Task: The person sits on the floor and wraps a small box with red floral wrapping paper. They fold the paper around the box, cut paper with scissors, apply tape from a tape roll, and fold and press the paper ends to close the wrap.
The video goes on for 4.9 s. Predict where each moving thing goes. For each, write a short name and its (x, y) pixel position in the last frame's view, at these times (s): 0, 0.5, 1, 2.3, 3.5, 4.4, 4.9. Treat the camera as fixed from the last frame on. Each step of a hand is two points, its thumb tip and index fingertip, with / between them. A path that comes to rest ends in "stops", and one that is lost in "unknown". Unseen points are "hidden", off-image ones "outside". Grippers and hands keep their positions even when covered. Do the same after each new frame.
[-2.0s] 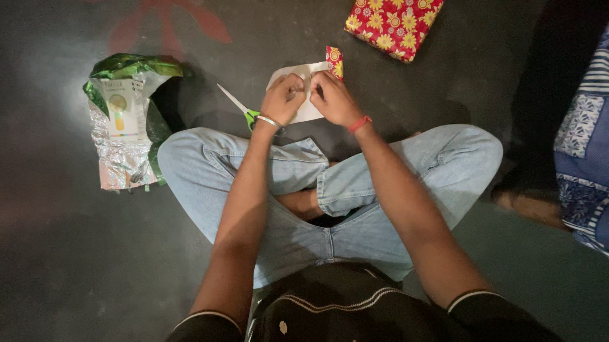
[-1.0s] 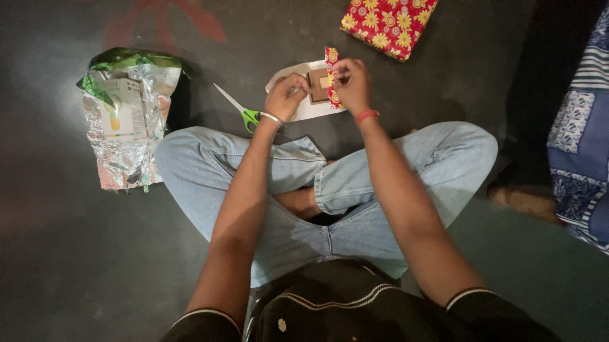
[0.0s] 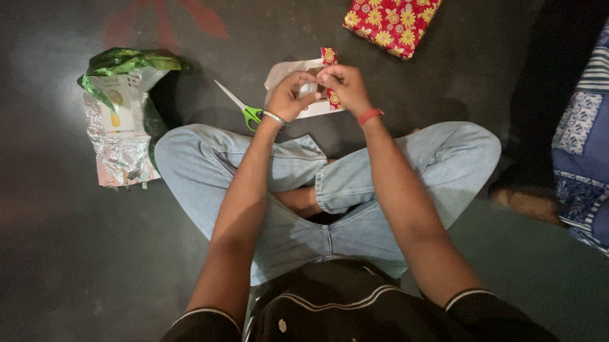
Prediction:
green-handled scissors: (242, 105) (242, 105) (242, 105) (247, 97) (273, 92) (278, 88) (282, 90)
left hand: (318, 96)/(314, 81) (316, 89)/(302, 84) (293, 84)/(287, 88) (241, 102)/(237, 103) (255, 109)/(241, 91) (261, 101)/(245, 80) (264, 101)/(249, 80)
right hand: (324, 77)/(320, 78) (326, 72)/(321, 72) (317, 91)/(324, 73) (315, 87)/(326, 70) (309, 88)/(319, 68) (308, 88)/(314, 63) (307, 88)/(313, 65)

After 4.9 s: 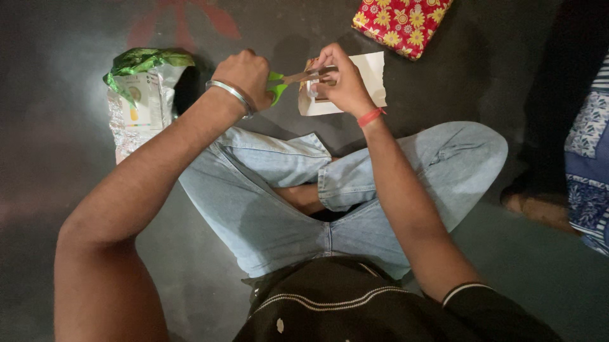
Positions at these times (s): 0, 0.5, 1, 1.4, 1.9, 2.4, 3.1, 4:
green-handled scissors: (285, 81) (282, 76) (251, 81) (256, 73) stops
clear tape roll: (313, 88) (312, 85) (315, 82) (309, 86) (302, 91) (298, 77) hidden (267, 72)
left hand: (271, 97)/(258, 77) (266, 89)/(252, 78) (242, 90)/(232, 84) (308, 102)/(299, 61) (313, 94)/(301, 86) (307, 79)/(303, 70) (284, 73)/(279, 64) (316, 71)/(311, 56)
right hand: (314, 86)/(321, 64) (313, 87)/(324, 63) (318, 84)/(331, 59) (315, 85)/(328, 61) (322, 75)/(333, 63) (321, 74)/(335, 59) (349, 57)/(364, 46) (350, 55)/(338, 59)

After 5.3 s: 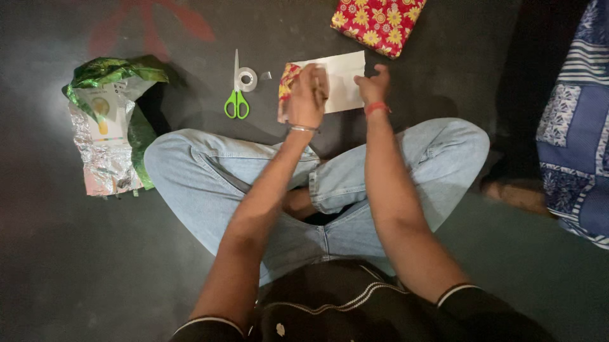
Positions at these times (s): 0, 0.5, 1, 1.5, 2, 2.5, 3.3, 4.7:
red floral wrapping paper sheet: (325, 85) (311, 89) (304, 89) stops
left hand: (315, 89)/(311, 63) (306, 89)/(281, 64) (307, 89)/(282, 64) (308, 87)/(281, 63) (308, 88)/(281, 64) (314, 85)/(281, 67) (305, 80)/(303, 81) (313, 81)/(297, 89)
right hand: (356, 80)/(375, 67) (346, 83)/(351, 73) (315, 82)/(317, 76) (334, 96)/(336, 81) (316, 103)/(317, 91) (327, 84)/(329, 72) (319, 99)/(320, 71) (320, 101)/(320, 73)

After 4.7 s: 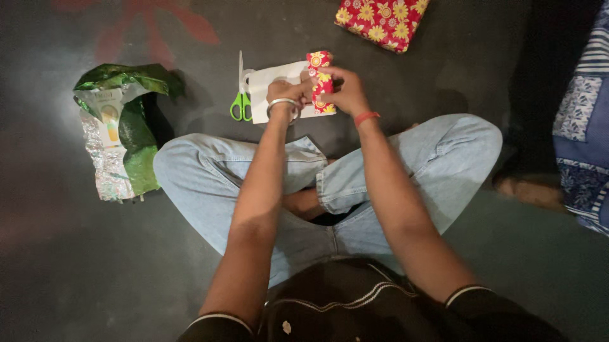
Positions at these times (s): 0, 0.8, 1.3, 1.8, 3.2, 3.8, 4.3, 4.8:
red floral wrapping paper sheet: (298, 87) (293, 91) (290, 94) (291, 95) (300, 79) (317, 78) stops
left hand: (312, 79)/(297, 88) (265, 95)/(244, 84) (259, 89)/(246, 90) (260, 92)/(250, 97) (285, 79)/(290, 86) (314, 58)/(316, 72) (319, 52)/(319, 66) (288, 63)/(286, 51)
right hand: (320, 98)/(319, 71) (306, 109)/(311, 64) (305, 105)/(292, 70) (310, 110)/(304, 98) (309, 95)/(309, 86) (318, 70)/(326, 76) (323, 76)/(325, 68) (328, 68)/(331, 69)

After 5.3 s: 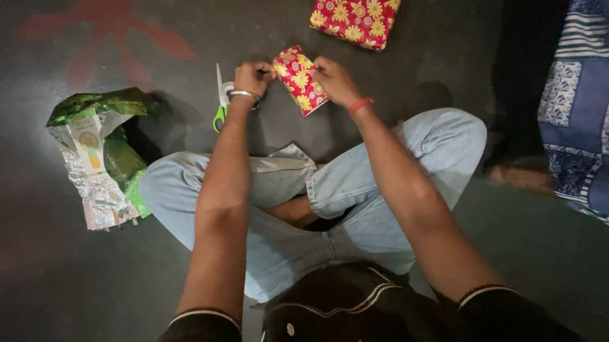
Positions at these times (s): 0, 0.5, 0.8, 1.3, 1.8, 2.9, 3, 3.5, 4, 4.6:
left hand: (273, 74)/(271, 68) (279, 67)/(272, 70) (312, 100)/(304, 82) (307, 101)/(308, 85) (302, 103)/(306, 86) (271, 76)/(276, 70) (278, 87)/(278, 74) (276, 80)/(275, 74) (272, 73)/(276, 72) (274, 64)/(269, 63)
right hand: (313, 72)/(316, 73) (314, 72)/(317, 74) (316, 75)/(318, 74) (315, 74)/(322, 71) (316, 73)/(325, 64) (313, 79)/(315, 72) stops

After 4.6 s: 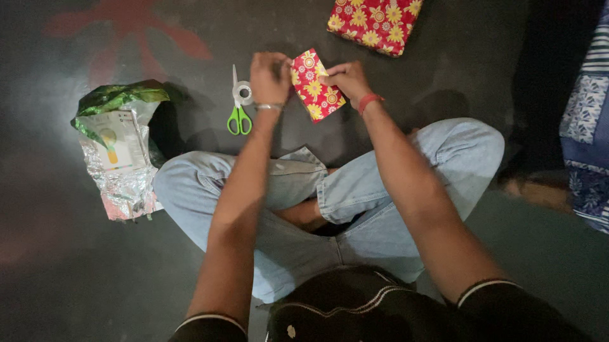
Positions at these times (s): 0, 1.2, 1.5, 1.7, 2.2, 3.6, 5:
clear tape roll: (244, 93) (244, 93) (244, 93) (249, 96) (251, 99) (288, 101) (291, 100)
red floral wrapping paper sheet: (317, 85) (310, 87) (310, 90) stops
left hand: (287, 63)/(282, 61) (323, 101)/(305, 68) (248, 102)/(239, 75) (253, 104)/(246, 81) (265, 106)/(244, 91) (296, 113)/(295, 90) (243, 115)/(233, 117)
right hand: (322, 79)/(325, 76) (321, 80)/(325, 80) (319, 81)/(323, 81) (317, 84)/(320, 79) (320, 87)/(316, 87) (300, 79)/(299, 83) (302, 79)/(302, 79)

